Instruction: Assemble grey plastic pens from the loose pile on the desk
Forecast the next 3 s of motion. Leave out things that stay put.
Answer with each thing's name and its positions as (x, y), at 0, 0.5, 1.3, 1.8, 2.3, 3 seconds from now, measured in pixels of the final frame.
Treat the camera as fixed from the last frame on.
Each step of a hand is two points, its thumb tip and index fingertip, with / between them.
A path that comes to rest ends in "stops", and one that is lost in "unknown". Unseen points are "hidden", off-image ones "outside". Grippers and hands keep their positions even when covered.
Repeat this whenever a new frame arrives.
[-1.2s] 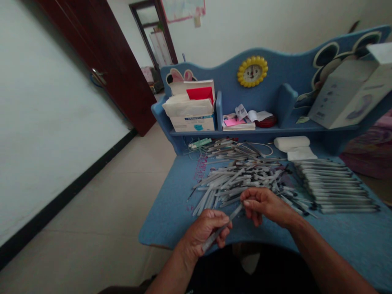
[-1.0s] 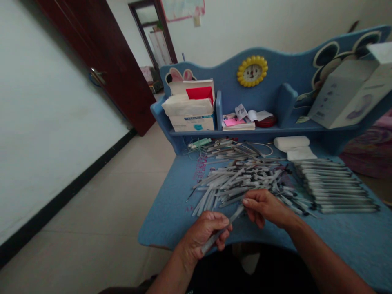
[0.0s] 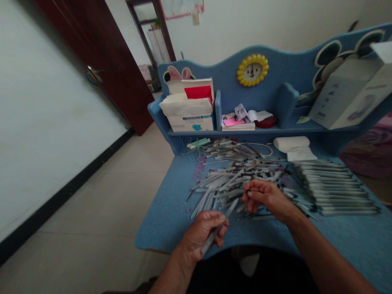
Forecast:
grey translucent pen barrel: (220, 225) (228, 225) (247, 229) (230, 233) (213, 221) (227, 197)
thin pen refill: (244, 193) (270, 184) (267, 204) (270, 200) (280, 178) hidden
left hand: (226, 218)/(227, 226) (236, 216)/(235, 226) (258, 223)/(256, 232) (239, 228)/(236, 237) (222, 211)/(221, 219) (232, 196)/(231, 195)
right hand: (246, 194)/(246, 191) (276, 185)/(275, 189) (264, 201)/(275, 219) (274, 193)/(280, 208) (286, 174)/(287, 185) (231, 217)/(233, 229)

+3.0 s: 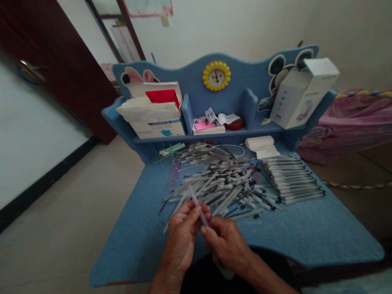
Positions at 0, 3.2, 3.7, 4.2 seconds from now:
left hand: (202, 206)/(202, 205) (194, 163)/(197, 165) (194, 166)/(198, 168) (199, 173)/(201, 165)

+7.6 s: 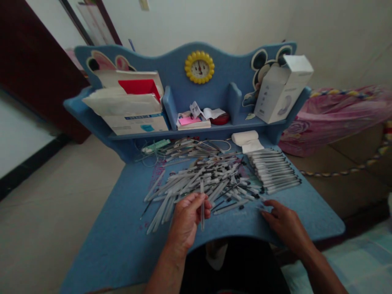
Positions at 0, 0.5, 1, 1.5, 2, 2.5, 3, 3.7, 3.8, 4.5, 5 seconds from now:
grey translucent pen barrel: (202, 206) (222, 235) (203, 236) (202, 238) (202, 236) (197, 239) (201, 240) (196, 247) (196, 247) (169, 239) (137, 216)
thin pen refill: hidden hidden hidden hidden hidden hidden hidden (218, 215) (218, 214) (233, 192) (235, 188)
left hand: (206, 195)/(208, 199) (226, 238)/(223, 249) (211, 235)/(208, 249) (211, 234)/(206, 252) (211, 232)/(208, 248) (209, 230)/(209, 243) (209, 233)/(211, 245) (207, 235)/(210, 249) (206, 235)/(209, 249) (182, 234)/(178, 249) (141, 215)/(142, 219)
right hand: (264, 211)/(263, 206) (240, 219)/(244, 234) (218, 212)/(225, 227) (220, 210)/(220, 220) (217, 211)/(222, 220) (215, 210)/(216, 215) (216, 211)/(220, 220) (223, 218)/(223, 215) (223, 218)/(224, 214) (239, 191)/(242, 193) (240, 185)/(242, 186)

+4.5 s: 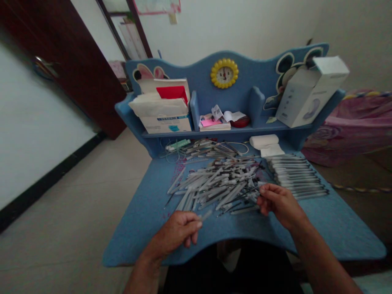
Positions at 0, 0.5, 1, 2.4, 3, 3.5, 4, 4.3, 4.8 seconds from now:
grey translucent pen barrel: (194, 225) (164, 203) (171, 202) (167, 209) stops
grey translucent pen barrel: hidden hidden hidden hidden hidden (207, 176) (221, 210) (224, 216) (219, 232)
thin pen refill: (252, 192) (253, 188) (266, 189) hidden hidden hidden hidden hidden hidden
left hand: (203, 224)/(199, 237) (166, 203)/(166, 206) (172, 203)/(170, 200) (171, 170)/(172, 174) (195, 156)/(196, 158) (208, 181)/(208, 184) (221, 219)/(220, 217) (227, 219)/(224, 221) (228, 226)/(227, 232)
right hand: (258, 191)/(261, 193) (259, 186)/(261, 188) (269, 189)/(271, 192) unknown

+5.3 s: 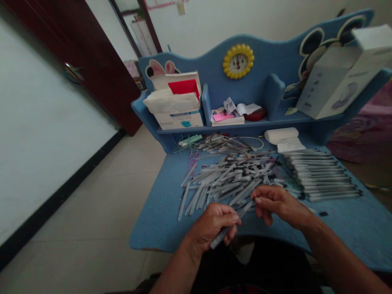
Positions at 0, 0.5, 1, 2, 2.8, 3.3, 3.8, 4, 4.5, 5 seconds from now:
grey translucent pen barrel: (232, 225) (232, 227) (230, 225) (230, 229) (199, 226) (212, 218) (223, 203) (224, 199) (229, 193) (231, 186)
thin pen refill: hidden hidden hidden (253, 204) (281, 176) (276, 177) hidden hidden hidden hidden
left hand: (239, 218)/(239, 226) (240, 221)/(241, 228) (236, 217)/(240, 227) (235, 222)/(240, 235) (206, 216)/(208, 225) (218, 207)/(221, 214) (224, 196)/(225, 198) (225, 194)/(226, 196) (232, 192)/(230, 192) (231, 181)/(233, 183)
right hand: (252, 200)/(252, 204) (251, 200)/(262, 213) (252, 192)/(256, 206) (253, 205)/(251, 204) (288, 173)/(292, 175) (282, 175)/(283, 173) (261, 193)/(261, 198) (273, 189)/(271, 190) (284, 182)/(283, 187) (236, 206)/(235, 213)

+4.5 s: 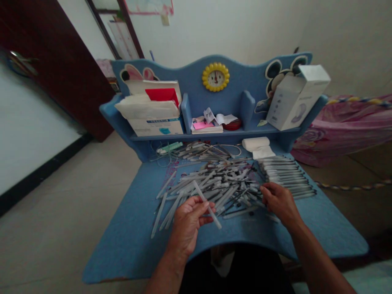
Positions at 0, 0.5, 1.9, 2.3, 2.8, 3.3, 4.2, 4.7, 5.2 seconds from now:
grey translucent pen barrel: (207, 204) (209, 196) (206, 177) hidden hidden hidden hidden hidden hidden
grey translucent pen barrel: hidden hidden hidden hidden hidden hidden (199, 186) (194, 190) (174, 184)
left hand: (210, 202)/(208, 202) (209, 191)/(211, 193) (209, 178)/(211, 181) (215, 183)/(214, 183) (188, 157)/(187, 157) (195, 154)/(194, 152) (202, 195)/(201, 191) (196, 178)/(198, 183) (167, 166)/(170, 172)
right hand: (258, 188)/(258, 193) (214, 216)/(214, 224) (246, 191)/(246, 188) (248, 188)/(248, 184) (246, 190)/(244, 188) (242, 195)/(240, 194) (198, 206)/(201, 217) (197, 210)/(200, 226) (211, 228)/(216, 242)

